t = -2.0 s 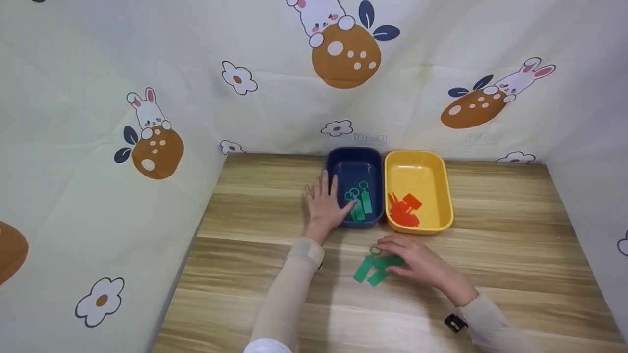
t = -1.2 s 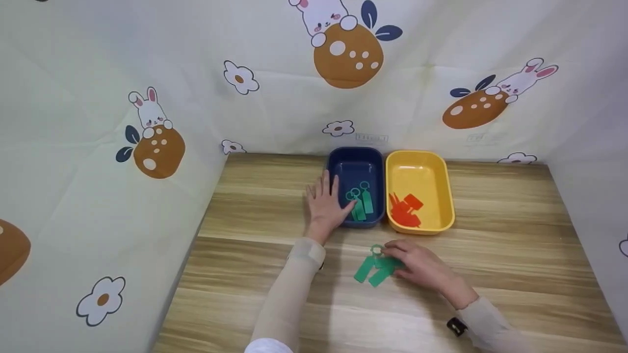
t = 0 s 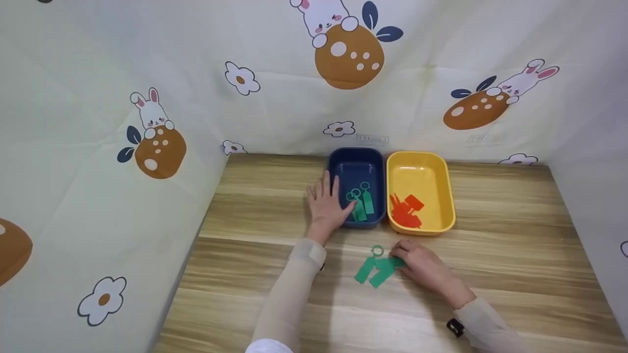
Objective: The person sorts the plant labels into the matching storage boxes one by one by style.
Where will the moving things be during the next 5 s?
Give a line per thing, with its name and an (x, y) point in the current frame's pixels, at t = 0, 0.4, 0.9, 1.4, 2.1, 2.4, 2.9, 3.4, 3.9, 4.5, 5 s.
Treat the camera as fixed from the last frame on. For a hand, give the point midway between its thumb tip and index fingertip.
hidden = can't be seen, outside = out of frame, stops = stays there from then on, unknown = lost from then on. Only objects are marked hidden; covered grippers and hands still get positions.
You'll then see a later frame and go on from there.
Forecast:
green ring plant label: (382, 275) (382, 275) (382, 269) (382, 268) (386, 263) (387, 257) (387, 243) (384, 224) (376, 211) (369, 206) (368, 209)
right hand: (390, 262) (391, 263) (393, 266) (393, 267) (392, 258) (389, 253) (387, 239) (386, 220) (378, 208) (373, 209) (372, 203)

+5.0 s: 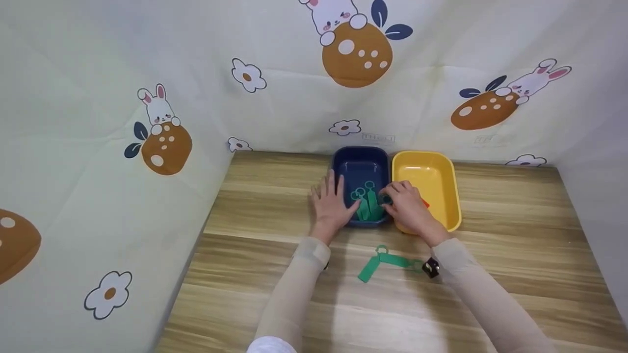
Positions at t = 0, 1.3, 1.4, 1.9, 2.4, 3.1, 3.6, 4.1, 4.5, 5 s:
right hand: (377, 203) (383, 213) (383, 215) (382, 229) (386, 247) (403, 260) (411, 266) stops

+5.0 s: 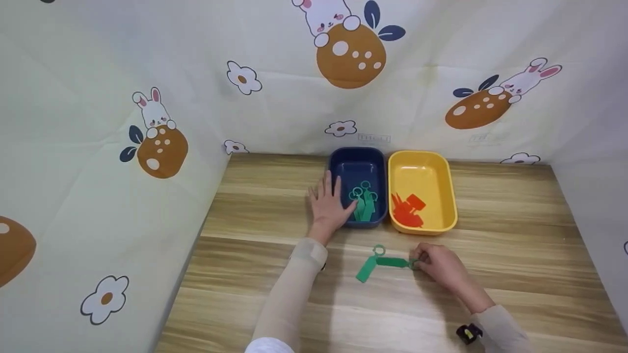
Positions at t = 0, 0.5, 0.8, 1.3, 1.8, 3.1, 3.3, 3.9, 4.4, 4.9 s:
green ring plant label: (394, 263) (397, 257) (399, 253) (395, 236) (387, 214) (367, 208) stops
right hand: (411, 265) (412, 255) (412, 248) (409, 233) (400, 211) (373, 200) (373, 198) (377, 208) (376, 223) (374, 236)

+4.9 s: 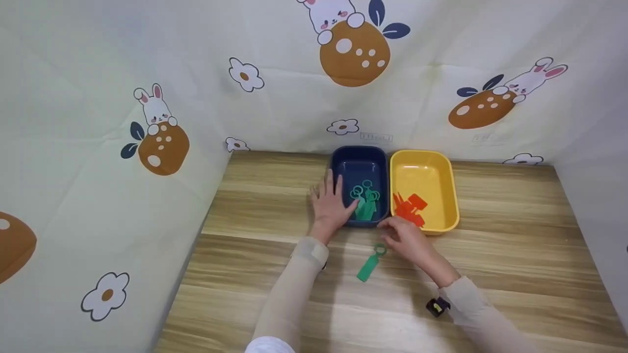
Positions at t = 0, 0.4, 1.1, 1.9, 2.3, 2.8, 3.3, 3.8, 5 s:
green ring plant label: (369, 267) (369, 267) (369, 267) (369, 266) (368, 265) (368, 260) (367, 247) (373, 211) (366, 205)
right hand: (376, 235) (373, 247) (366, 261) (362, 263) (361, 261) (361, 258) (361, 245) (367, 212) (361, 205)

